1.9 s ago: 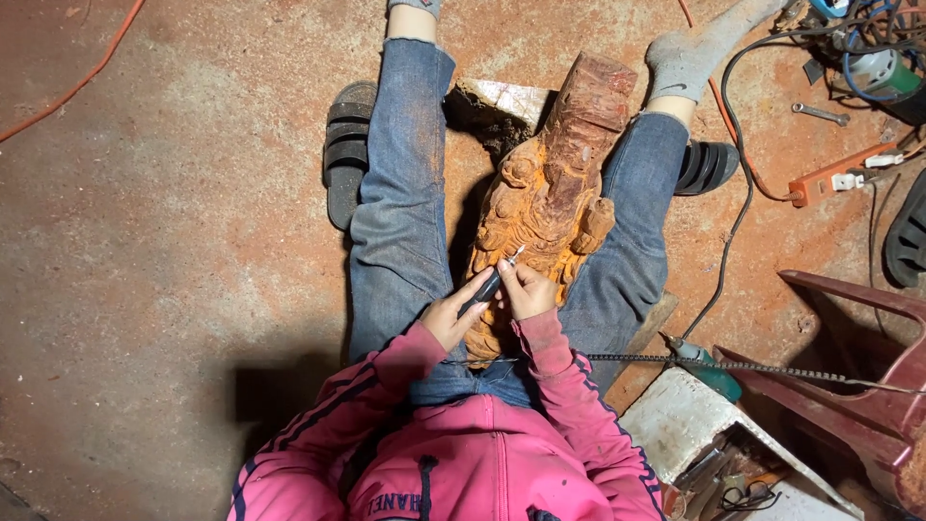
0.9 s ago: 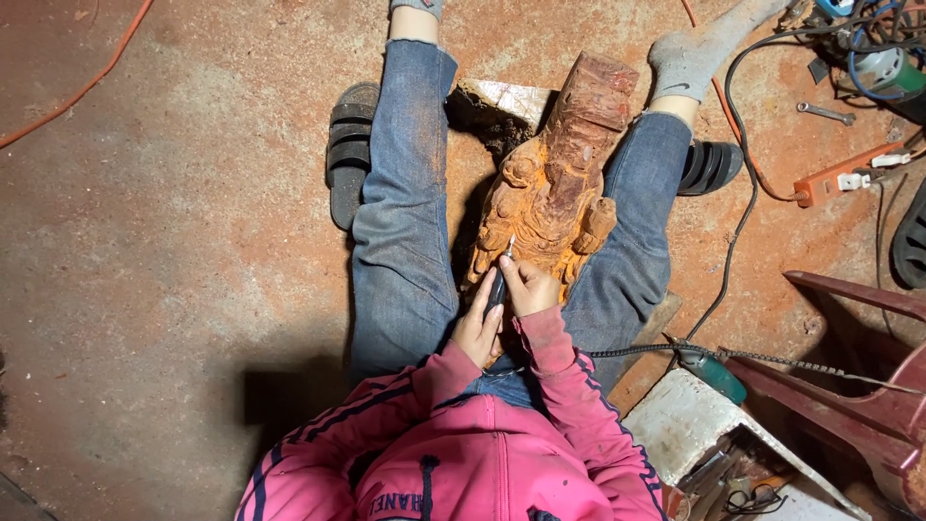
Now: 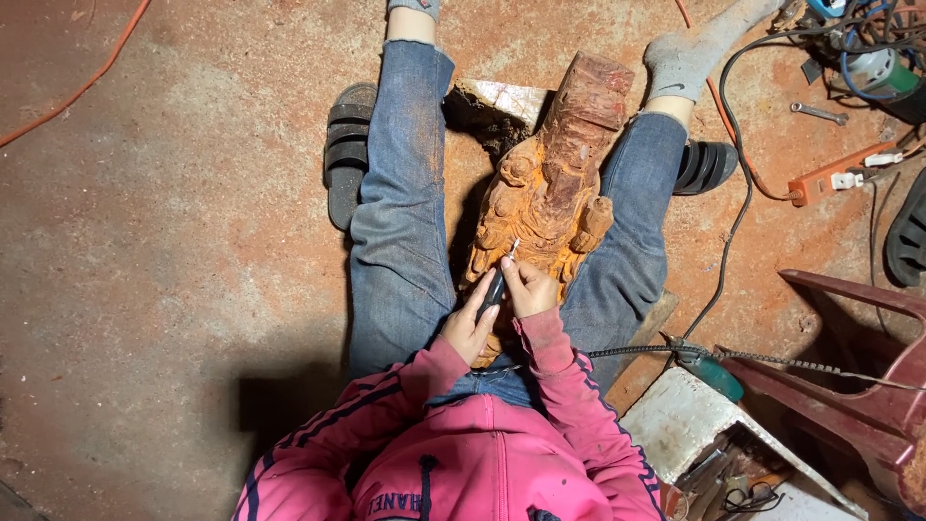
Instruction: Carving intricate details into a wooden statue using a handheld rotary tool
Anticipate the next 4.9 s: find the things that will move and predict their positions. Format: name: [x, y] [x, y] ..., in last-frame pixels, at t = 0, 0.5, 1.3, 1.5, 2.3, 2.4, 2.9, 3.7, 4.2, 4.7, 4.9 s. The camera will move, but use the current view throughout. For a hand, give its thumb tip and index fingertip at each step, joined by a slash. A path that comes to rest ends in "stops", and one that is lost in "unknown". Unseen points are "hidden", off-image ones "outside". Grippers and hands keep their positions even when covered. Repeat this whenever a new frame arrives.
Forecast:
black rotary carving tool: [493, 289] [478, 284] [475, 276] [475, 275] [491, 296] [492, 298] [497, 298] [472, 271] [468, 270] [470, 272] [471, 264]
left hand: [491, 311]/[491, 273] [473, 296]/[485, 264] [468, 290]/[483, 260] [466, 291]/[482, 261] [488, 319]/[489, 279] [489, 321]/[490, 279] [495, 318]/[501, 277] [466, 288]/[484, 257] [461, 287]/[481, 256] [466, 287]/[483, 257] [469, 273]/[486, 250]
right hand: [504, 260]/[502, 285] [503, 262]/[494, 277] [505, 258]/[493, 274] [505, 258]/[491, 274] [502, 268]/[507, 294] [503, 268]/[510, 294] [513, 268]/[516, 298] [504, 255]/[492, 266] stops

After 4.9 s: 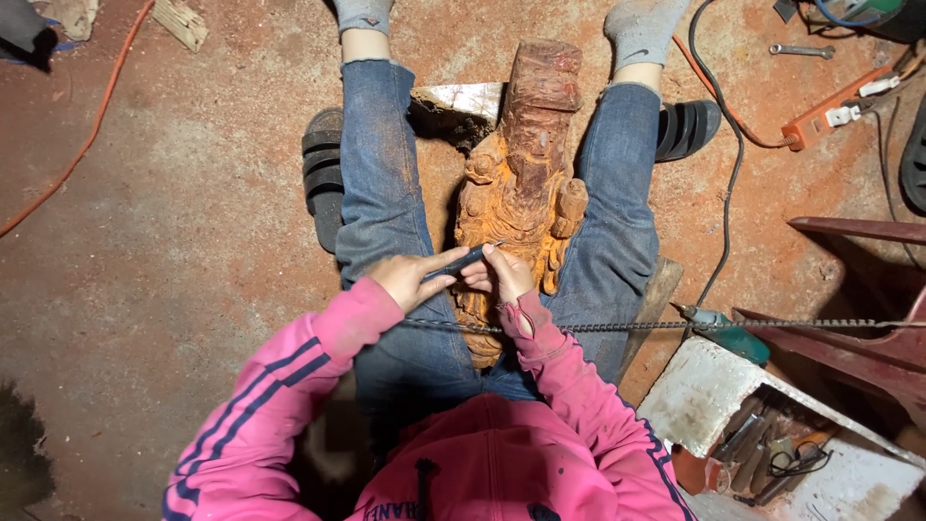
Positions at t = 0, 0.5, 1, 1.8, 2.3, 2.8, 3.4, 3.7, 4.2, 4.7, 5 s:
black rotary carving tool: [456, 265] [463, 246] [462, 244] [472, 290] [477, 290] [473, 290] [479, 293] [479, 291] [478, 299] [467, 303] [462, 304]
left hand: [450, 274]/[465, 248] [453, 258]/[472, 240] [453, 256]/[471, 239] [475, 313]/[472, 270] [479, 313]/[480, 272] [476, 313]/[476, 272] [479, 318]/[479, 277] [482, 316]/[475, 268] [484, 318]/[474, 270] [472, 325]/[466, 279] [464, 325]/[465, 284]
right hand: [491, 247]/[480, 258] [490, 242]/[477, 242] [490, 240]/[476, 244] [484, 257]/[481, 274] [494, 259]/[488, 275] [489, 258]/[486, 276] [498, 260]/[492, 271] [487, 255]/[484, 273] [484, 267]/[480, 277] [477, 272]/[471, 288] [470, 263]/[471, 282]

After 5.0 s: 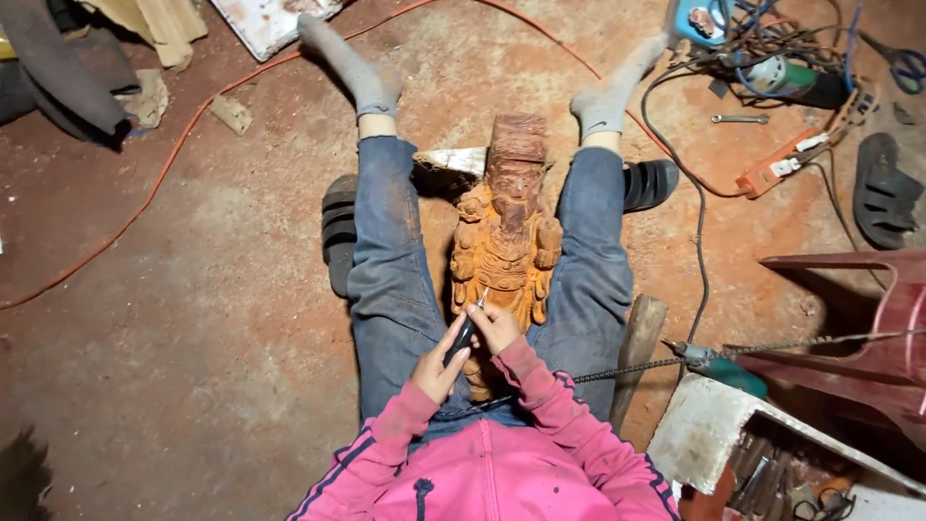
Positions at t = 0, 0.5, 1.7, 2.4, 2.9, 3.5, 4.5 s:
black rotary carving tool: [460, 339] [466, 323] [469, 317] [468, 316] [469, 316] [470, 321] [460, 305]
left hand: [462, 355]/[462, 318] [475, 335]/[481, 296] [463, 331]/[471, 297] [466, 332]/[471, 298] [469, 331]/[474, 297] [473, 333]/[473, 298] [455, 317]/[472, 286]
right hand: [466, 303]/[468, 321] [485, 293]/[475, 309] [487, 291]/[477, 308] [488, 289]/[480, 314] [489, 288]/[482, 311] [486, 290]/[483, 315] [490, 286]/[478, 298]

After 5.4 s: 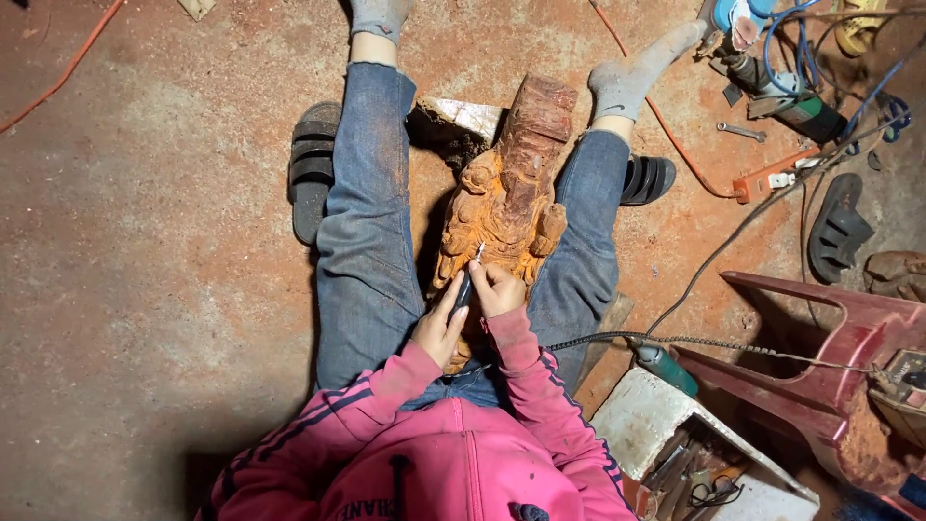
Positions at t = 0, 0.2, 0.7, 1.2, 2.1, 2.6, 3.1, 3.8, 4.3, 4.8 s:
black rotary carving tool: [464, 291] [466, 292] [473, 304] [545, 316] [569, 309] [575, 312] [574, 311] [573, 317] [551, 320] [525, 327]
left hand: [462, 309]/[463, 273] [467, 308]/[468, 268] [472, 327]/[468, 286] [558, 321]/[541, 301] [575, 306]/[578, 289] [577, 300]/[579, 284] [575, 297]/[578, 284] [560, 303]/[565, 286] [546, 303]/[546, 288] [513, 305]/[523, 300]
right hand: [472, 266]/[472, 284] [474, 265]/[473, 285] [478, 276]/[478, 294] [503, 281]/[526, 284] [507, 273]/[535, 273] [510, 271]/[541, 270] [509, 269]/[538, 269] [508, 265]/[534, 267] [500, 260]/[521, 276] [513, 268]/[520, 289]

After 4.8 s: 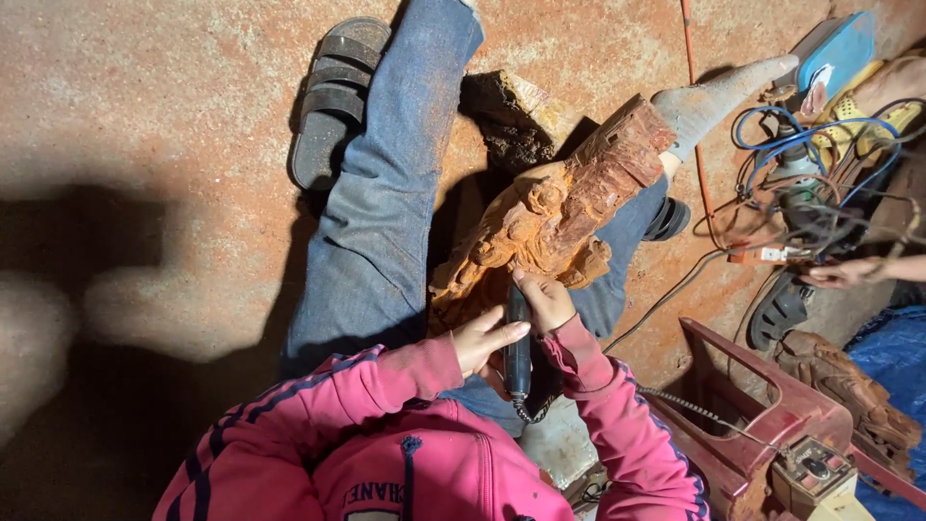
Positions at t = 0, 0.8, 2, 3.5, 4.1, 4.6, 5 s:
black rotary carving tool: [517, 340] [523, 343] [480, 309] [475, 293] [544, 355] [571, 349] [573, 346]
left hand: [524, 323]/[525, 313] [529, 330]/[529, 320] [486, 316]/[479, 312] [482, 303]/[473, 308] [545, 352]/[531, 321] [569, 338]/[566, 313] [572, 334]/[572, 312]
right hand: [518, 272]/[516, 296] [521, 277]/[522, 298] [497, 271]/[496, 295] [496, 260]/[488, 283] [521, 286]/[539, 300] [521, 284]/[545, 292] [525, 281]/[548, 290]

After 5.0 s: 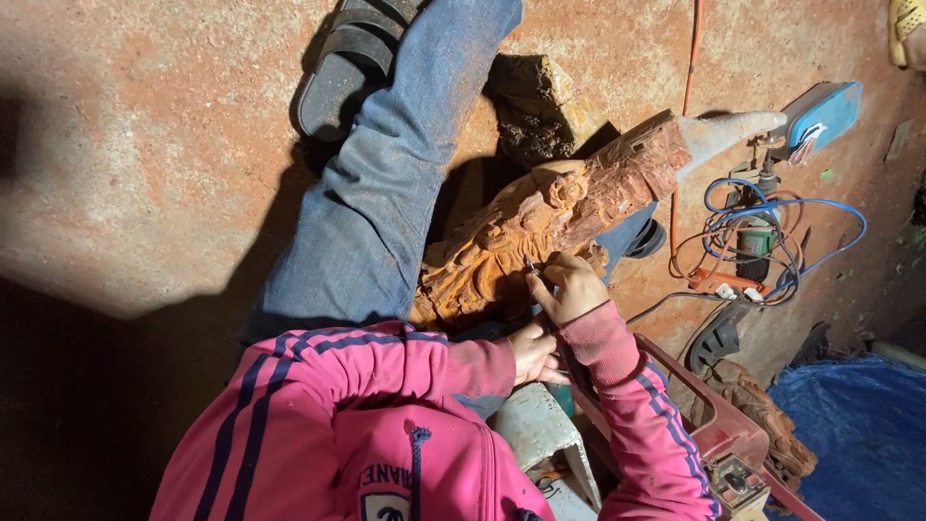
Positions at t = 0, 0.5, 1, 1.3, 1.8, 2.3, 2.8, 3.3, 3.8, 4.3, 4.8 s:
black rotary carving tool: [564, 352] [567, 356] [558, 363] [553, 360] [513, 343] [475, 312] [436, 284] [463, 279] [502, 268] [504, 263] [509, 263]
left hand: [562, 340]/[562, 319] [565, 341]/[561, 323] [556, 343]/[555, 329] [555, 336]/[550, 323] [523, 353]/[514, 333] [477, 333]/[465, 325] [440, 308]/[450, 278] [490, 324]/[520, 283] [544, 297]/[543, 294] [552, 290]/[546, 288] [548, 291]/[540, 290]
right hand: [530, 281]/[550, 293] [532, 278]/[553, 297] [528, 282]/[550, 302] [528, 280]/[546, 296] [521, 284]/[523, 309] [497, 283]/[488, 307] [460, 254]/[445, 265] [487, 251]/[469, 255] [503, 243]/[491, 240] [495, 246]/[487, 238] [507, 245]/[499, 238]

